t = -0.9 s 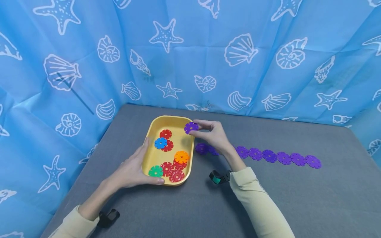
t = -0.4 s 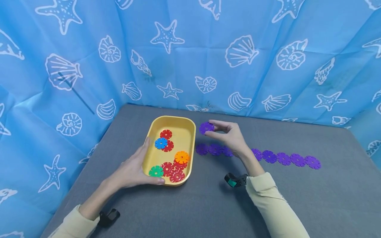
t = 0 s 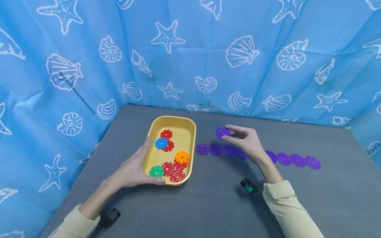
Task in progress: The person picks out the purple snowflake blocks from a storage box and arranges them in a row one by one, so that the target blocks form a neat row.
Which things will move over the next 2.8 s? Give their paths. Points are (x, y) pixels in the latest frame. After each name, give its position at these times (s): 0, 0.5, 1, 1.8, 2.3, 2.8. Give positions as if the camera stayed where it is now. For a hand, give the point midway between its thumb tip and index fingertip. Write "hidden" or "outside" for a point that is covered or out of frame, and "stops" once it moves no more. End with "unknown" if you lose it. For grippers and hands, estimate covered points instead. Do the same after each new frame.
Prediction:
purple snowflake block: (223, 133) (250, 138) (288, 144) (331, 165) (329, 167) hidden
right hand: (228, 133) (255, 137) (294, 144) (339, 160) (343, 170) unknown

